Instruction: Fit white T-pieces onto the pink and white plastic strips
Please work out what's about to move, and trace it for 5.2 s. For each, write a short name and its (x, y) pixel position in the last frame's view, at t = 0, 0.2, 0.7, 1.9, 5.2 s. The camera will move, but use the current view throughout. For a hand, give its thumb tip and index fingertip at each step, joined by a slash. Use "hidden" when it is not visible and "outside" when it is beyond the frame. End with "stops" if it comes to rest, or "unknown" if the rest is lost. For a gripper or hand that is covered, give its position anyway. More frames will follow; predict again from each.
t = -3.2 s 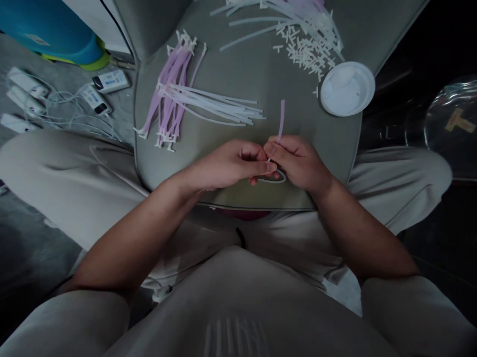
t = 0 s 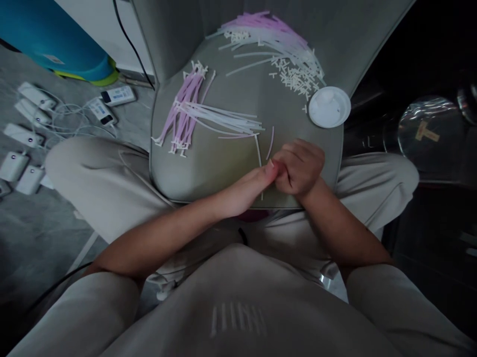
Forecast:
left hand: (269, 157)/(295, 185) (271, 155)/(296, 183) (292, 171)/(298, 188) (227, 110)/(259, 104) unknown
right hand: (275, 169)/(267, 167) (270, 168)/(266, 164) (287, 156)/(282, 167) (233, 195)/(225, 154) unknown

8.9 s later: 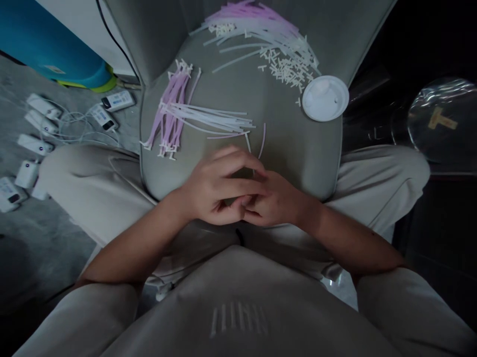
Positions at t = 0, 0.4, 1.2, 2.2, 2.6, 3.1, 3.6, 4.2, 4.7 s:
pink plastic strip: (263, 141) (263, 141) (268, 145) (279, 109) (273, 130) (272, 127) (279, 118) (282, 111) (274, 110)
white and pink strips joined by a T-piece: (248, 141) (248, 141) (250, 138) (245, 141) (242, 149) (239, 142) (242, 135) (257, 131) (259, 133)
left hand: (250, 199)/(269, 194) (238, 143)/(247, 140) (249, 144)/(240, 135) (246, 147)/(238, 142) (240, 151)/(239, 145) (239, 149)/(239, 142) (244, 138)/(247, 137) (258, 129)/(260, 132) (257, 134)/(264, 138)
right hand: (233, 204)/(233, 202) (244, 168)/(259, 171) (275, 132)/(275, 129) (258, 104)/(266, 118) (250, 118)/(262, 122) (249, 124)/(252, 122) (251, 114)/(260, 129) (265, 105)/(265, 125) (260, 113)/(261, 133)

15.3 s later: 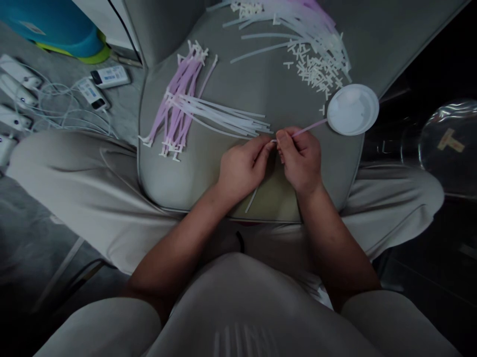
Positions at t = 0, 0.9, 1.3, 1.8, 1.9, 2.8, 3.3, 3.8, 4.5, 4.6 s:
pink plastic strip: (302, 131) (300, 130) (300, 131) (299, 132) (298, 133) (303, 128) (281, 112) (299, 147) hidden hidden
white and pink strips joined by a T-piece: (274, 143) (273, 144) (273, 143) (272, 143) (272, 143) (272, 146) (260, 139) (275, 156) hidden hidden
left hand: (277, 144)/(274, 144) (275, 144)/(275, 144) (275, 145)/(274, 144) (275, 145)/(273, 143) (274, 145)/(274, 143) (277, 143)/(276, 144) (263, 131)/(261, 145) (281, 161)/(276, 163) unknown
right hand: (278, 127)/(275, 150) (276, 126)/(275, 150) (276, 125)/(276, 150) (274, 128)/(275, 151) (275, 128)/(274, 151) (280, 124)/(278, 149) (309, 106)/(289, 129) (305, 152)/(299, 130) (365, 293)/(375, 281) unknown

